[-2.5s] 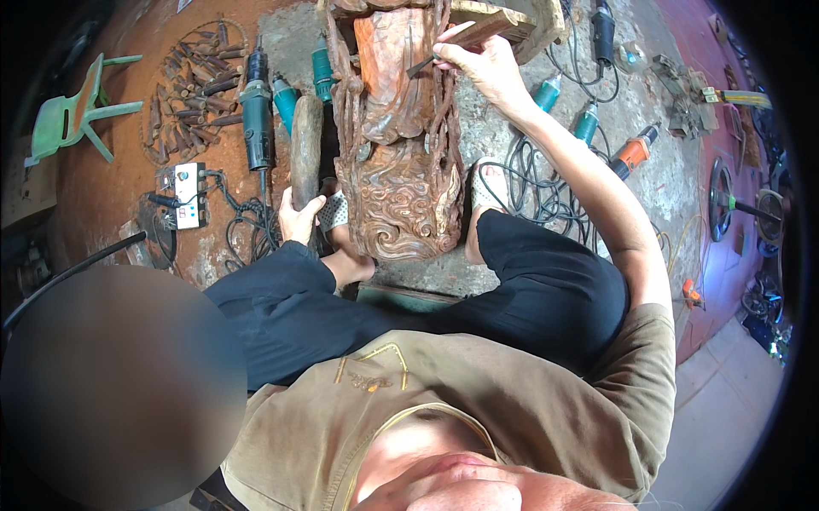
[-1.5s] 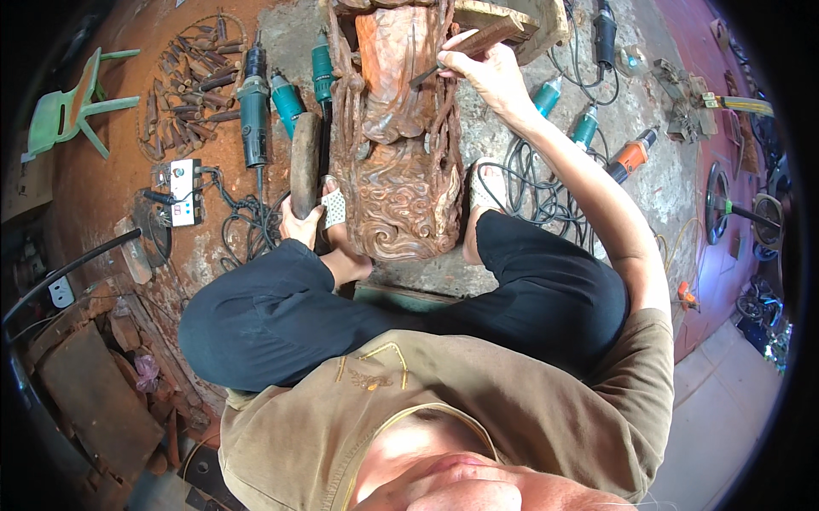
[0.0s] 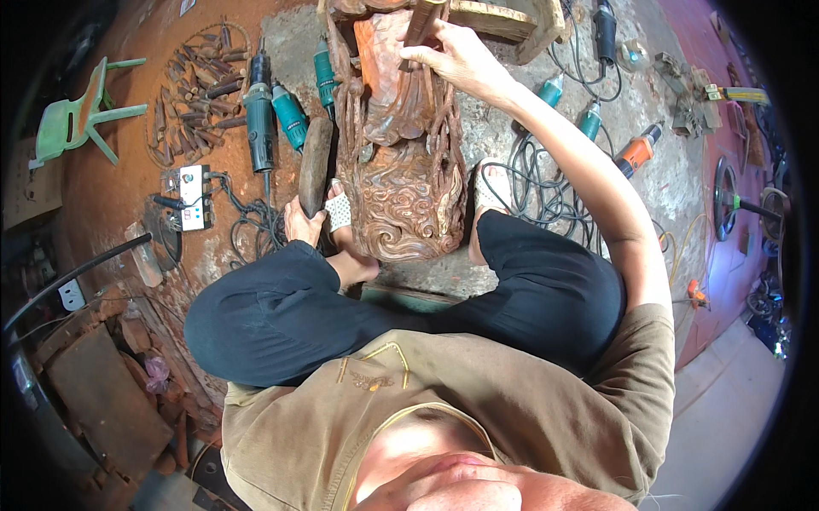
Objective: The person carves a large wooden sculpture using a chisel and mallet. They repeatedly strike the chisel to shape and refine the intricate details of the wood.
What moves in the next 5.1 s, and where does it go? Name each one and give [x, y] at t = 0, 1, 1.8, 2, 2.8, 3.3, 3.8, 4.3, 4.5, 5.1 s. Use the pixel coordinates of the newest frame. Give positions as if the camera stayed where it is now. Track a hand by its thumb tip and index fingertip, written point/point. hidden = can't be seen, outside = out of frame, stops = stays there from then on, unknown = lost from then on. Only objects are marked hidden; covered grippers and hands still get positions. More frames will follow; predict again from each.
wooden-handled chisel: [420, 26] [339, 64] [361, 90] [356, 108] [361, 98] [338, 105] [329, 126] [356, 72] [357, 83] [340, 92]
wooden club mallet: [315, 167] [339, 171] stops
left hand: [321, 211]/[299, 194] [355, 62]/[359, 49] [376, 91]/[378, 73] [369, 114]/[374, 94] [374, 101]/[377, 83] [356, 112]/[363, 94] [351, 129]/[358, 111] [368, 72]/[370, 58] [372, 85]/[373, 71] [358, 100]/[364, 83]
right hand: [406, 53]/[412, 41] [431, 53]/[428, 30] [412, 75]/[414, 29] [416, 76]/[414, 29] stops

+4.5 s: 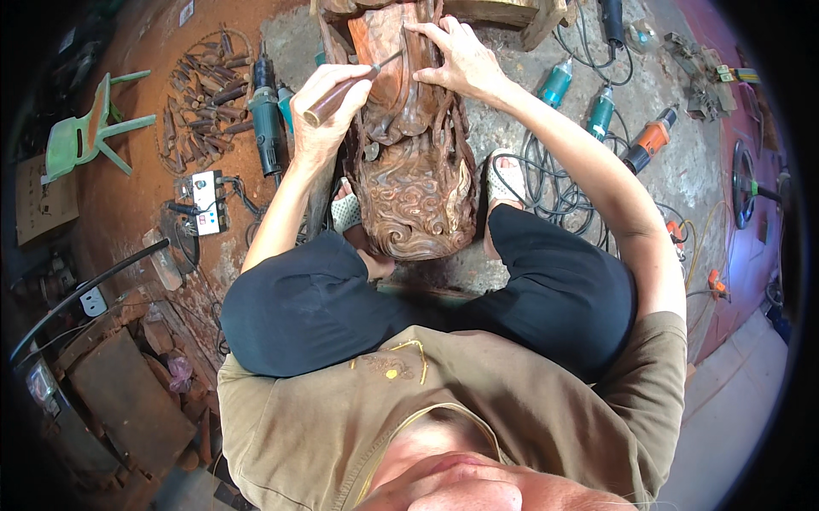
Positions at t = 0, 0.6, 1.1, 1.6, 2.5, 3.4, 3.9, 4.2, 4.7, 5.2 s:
wooden-handled chisel: [351, 87] [333, 98] [344, 120] [345, 108] [331, 109] [353, 62] [369, 67] [369, 93] [353, 138] [356, 116]
left hand: [366, 87]/[366, 72] [352, 104]/[357, 86] [361, 120]/[366, 103] [360, 113]/[364, 95] [348, 116]/[353, 101] [372, 62]/[371, 45] [390, 62]/[387, 44] [391, 90]/[389, 73] [368, 138]/[372, 121] [371, 120]/[376, 102]
right hand: [418, 73]/[409, 25] [420, 73]/[410, 24] [418, 74]/[406, 26] [419, 75]/[408, 26] [420, 73]/[408, 25] [422, 72]/[410, 23] [423, 73]/[433, 2] stops

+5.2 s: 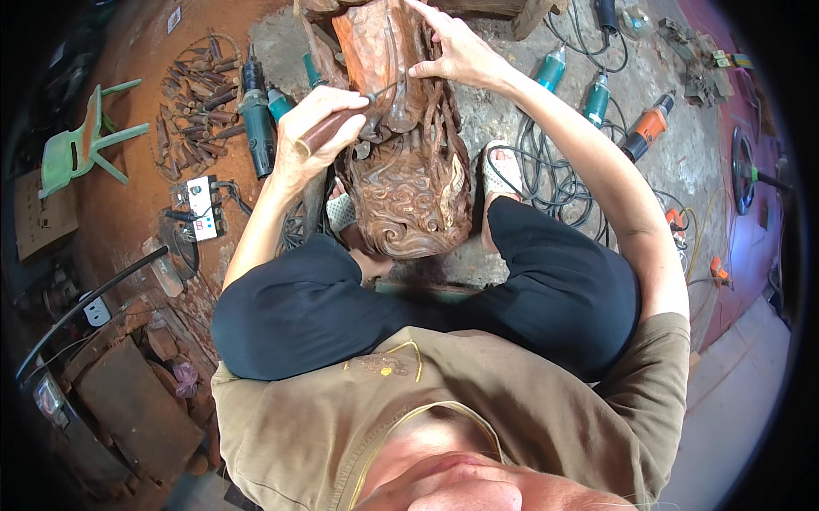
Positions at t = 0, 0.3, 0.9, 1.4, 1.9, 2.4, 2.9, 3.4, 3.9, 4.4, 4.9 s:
wooden-handled chisel: [343, 116] [316, 126] [326, 115] [363, 107] [343, 128] [345, 133] [338, 128] [331, 113] [326, 60] [326, 119] [327, 93]
left hand: [359, 120]/[363, 100] [345, 128]/[352, 111] [347, 117]/[352, 102] [383, 104]/[381, 86] [369, 127]/[373, 112] [367, 131]/[372, 116] [362, 125]/[366, 113] [355, 108]/[360, 99] [343, 56]/[343, 43] [344, 121]/[348, 106] [344, 97]/[348, 79]

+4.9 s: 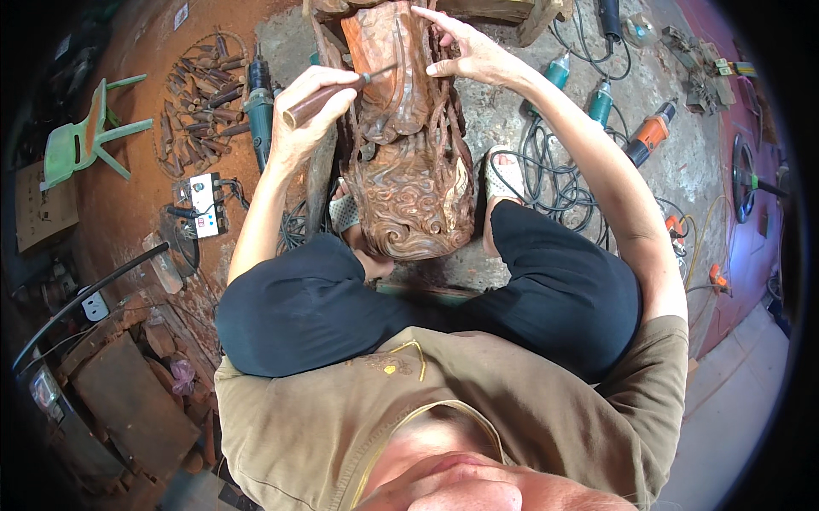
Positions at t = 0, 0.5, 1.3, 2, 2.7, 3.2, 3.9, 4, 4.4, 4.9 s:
wooden-handled chisel: [334, 93] [323, 90] [352, 85] [327, 105] [345, 92] [297, 102] [213, 79] [225, 64] [239, 77] [225, 68]
left hand: [351, 97]/[355, 80] [339, 91]/[343, 77] [372, 83]/[373, 66] [360, 111]/[363, 97] [365, 98]/[368, 86] [324, 101]/[328, 91] [246, 72]/[252, 62] [251, 57]/[257, 47] [253, 66]/[262, 54] [235, 54]/[248, 41]
right hand: [431, 74]/[413, 7] [424, 74]/[410, 12] [426, 74]/[410, 13] [423, 75]/[406, 9] [422, 74]/[404, 9] [404, 65]/[392, 16] [387, 81]/[380, 54] [381, 56]/[373, 23] [389, 126]/[381, 106] [395, 108]/[376, 76]

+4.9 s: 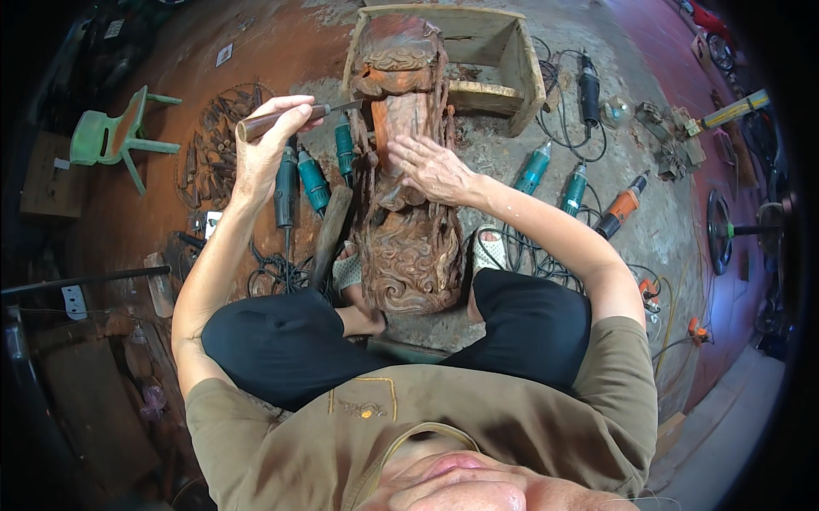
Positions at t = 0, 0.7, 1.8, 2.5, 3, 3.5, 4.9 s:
wooden-handled chisel: [292, 118] [301, 122] [342, 135] [359, 162] [354, 142] [362, 130] [358, 163]
left hand: [304, 109]/[312, 101] [313, 116]/[315, 105] [369, 141]/[374, 129] [383, 151]/[384, 145] [384, 134]/[382, 131] [387, 124]/[387, 114] [391, 160]/[391, 154]
right hand: [404, 183]/[393, 153] [398, 163]/[386, 131] [427, 144]/[420, 122] stops

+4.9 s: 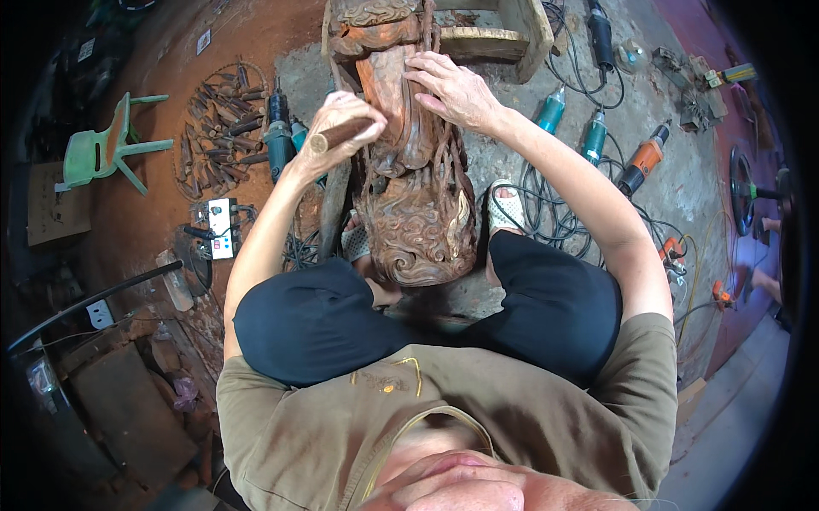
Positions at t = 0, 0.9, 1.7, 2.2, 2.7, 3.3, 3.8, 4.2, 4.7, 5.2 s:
wooden-handled chisel: [346, 132] [357, 95] [346, 121] [347, 118] [351, 128] [358, 123] [355, 136] [353, 142] [353, 148] [358, 178]
left hand: [382, 124]/[381, 117] [382, 80]/[380, 72] [381, 113]/[380, 105] [382, 108]/[380, 103] [384, 116]/[381, 109] [390, 114]/[387, 107] [385, 127]/[383, 121] [388, 135]/[383, 128] [387, 144]/[380, 140] [385, 164]/[383, 160]

